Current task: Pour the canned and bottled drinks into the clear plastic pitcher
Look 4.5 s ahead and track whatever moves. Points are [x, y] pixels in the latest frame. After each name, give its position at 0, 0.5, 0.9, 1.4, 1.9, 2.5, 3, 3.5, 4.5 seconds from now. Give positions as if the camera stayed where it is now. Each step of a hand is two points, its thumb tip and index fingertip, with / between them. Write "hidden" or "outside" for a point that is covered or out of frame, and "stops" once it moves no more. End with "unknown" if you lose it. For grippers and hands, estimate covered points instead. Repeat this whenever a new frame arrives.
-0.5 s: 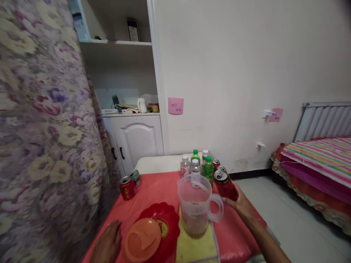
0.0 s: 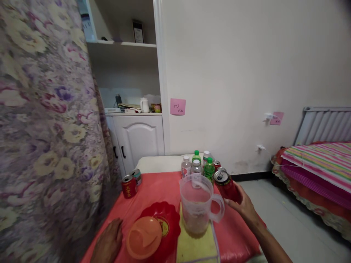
red drink can with black rim: [227, 186] [225, 186] [225, 186] [225, 186] [226, 187] [232, 171] [223, 158] [220, 166] [216, 171]
right hand: [225, 197]/[229, 181] [224, 197]/[228, 180] [224, 198]/[228, 179] [224, 197]/[229, 179] [225, 198]/[229, 180] [229, 182]/[233, 166] [224, 169]/[225, 152] [224, 176]/[222, 158] [224, 178]/[217, 161]

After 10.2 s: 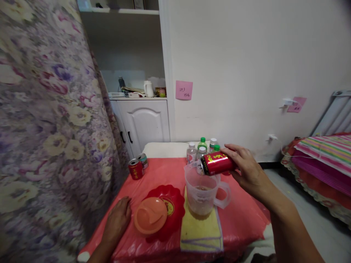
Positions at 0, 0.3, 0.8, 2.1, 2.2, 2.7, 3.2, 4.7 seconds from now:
red drink can with black rim: [218, 163] [217, 163] [216, 165] [209, 166] [209, 166] [209, 166] [204, 165] [214, 162]
right hand: [232, 165]/[220, 150] [232, 165]/[219, 150] [230, 165]/[218, 151] [225, 166]/[209, 152] [226, 166]/[209, 153] [225, 162]/[206, 152] [221, 160]/[199, 153] [222, 168]/[216, 150]

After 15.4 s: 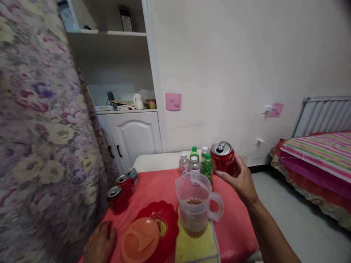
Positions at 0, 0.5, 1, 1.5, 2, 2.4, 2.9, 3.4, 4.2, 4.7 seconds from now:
red drink can with silver top: [224, 159] [217, 163] [212, 165] [210, 167] [208, 169] [208, 169] [207, 169] [206, 170] [208, 172] [208, 173]
right hand: [217, 170]/[223, 151] [213, 173]/[219, 152] [214, 175]/[215, 155] [211, 176]/[212, 157] [212, 176]/[210, 159] [214, 177]/[210, 159] [215, 177]/[209, 159] [214, 176]/[209, 159] [216, 177]/[208, 160] [218, 178]/[208, 162]

